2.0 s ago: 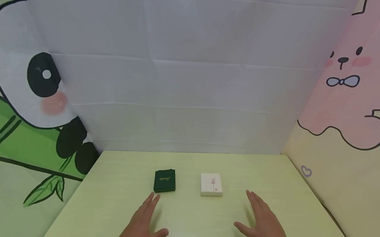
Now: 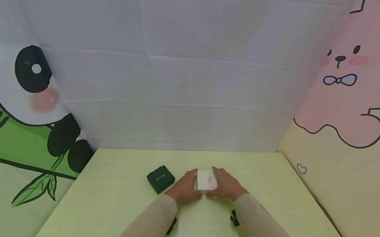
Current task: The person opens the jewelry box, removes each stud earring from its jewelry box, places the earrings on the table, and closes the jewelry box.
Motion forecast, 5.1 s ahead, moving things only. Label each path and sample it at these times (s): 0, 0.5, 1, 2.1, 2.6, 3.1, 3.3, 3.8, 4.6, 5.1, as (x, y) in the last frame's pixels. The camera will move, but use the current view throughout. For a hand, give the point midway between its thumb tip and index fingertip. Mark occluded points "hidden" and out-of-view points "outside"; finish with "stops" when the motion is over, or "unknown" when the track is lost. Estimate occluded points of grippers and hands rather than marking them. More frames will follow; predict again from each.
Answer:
white box lid with pink flower: (207, 180) (208, 180) (208, 181) (203, 185) (198, 194) (190, 202) stops
left hand: (194, 181) (194, 180) (194, 180) (190, 185) (184, 194) (177, 203) stops
right hand: (204, 180) (204, 181) (203, 181) (199, 185) (192, 192) (185, 200) (184, 201) stops

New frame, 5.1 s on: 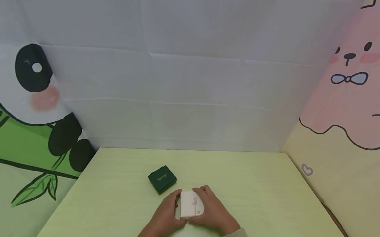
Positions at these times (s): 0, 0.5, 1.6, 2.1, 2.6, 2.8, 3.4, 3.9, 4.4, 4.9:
white box lid with pink flower: (192, 204) (192, 204) (193, 202) (193, 202) (196, 198) (197, 197) (211, 186) (224, 174) stops
white box base with black insert: hidden hidden hidden hidden (193, 213) (193, 213) (194, 205) stops
right hand: (184, 202) (184, 202) (185, 201) (185, 201) (189, 197) (190, 197) (204, 186) (216, 173) stops

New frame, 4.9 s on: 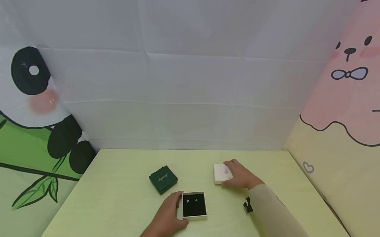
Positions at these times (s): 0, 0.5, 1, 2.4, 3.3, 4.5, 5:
right hand: (217, 172) (219, 173) (219, 172) (198, 188) (193, 198) stops

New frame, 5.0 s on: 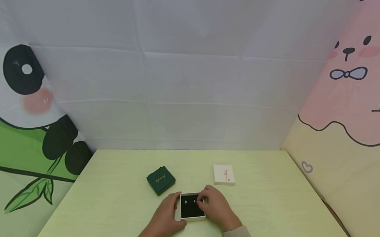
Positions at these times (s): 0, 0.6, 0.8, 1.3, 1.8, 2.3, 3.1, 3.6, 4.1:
small silver stud earring: (194, 201) (194, 201) (194, 201) (193, 201) (194, 201) (194, 202) (196, 199) (199, 197) (214, 190)
right hand: (192, 202) (188, 201) (188, 201) (188, 202) (189, 201) (189, 201) (192, 200) (195, 198) (210, 191)

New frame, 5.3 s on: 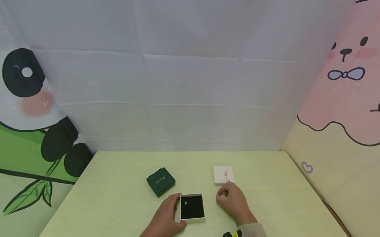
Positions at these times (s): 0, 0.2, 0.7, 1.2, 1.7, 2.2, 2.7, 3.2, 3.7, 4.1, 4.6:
right hand: (214, 195) (213, 194) (213, 189) (203, 190) (189, 194) (182, 196) (180, 197) (178, 199) (177, 201) (178, 202) (181, 204)

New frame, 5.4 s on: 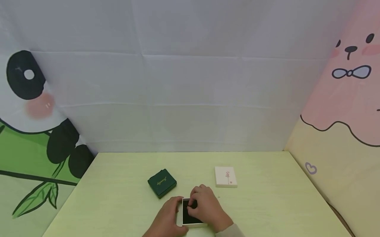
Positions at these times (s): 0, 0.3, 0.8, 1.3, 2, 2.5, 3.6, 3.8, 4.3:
small silver stud earring: (188, 206) (189, 206) (189, 205) (190, 203) (202, 198) (219, 193) stops
right hand: (184, 206) (184, 206) (184, 206) (186, 203) (198, 198) (215, 193) stops

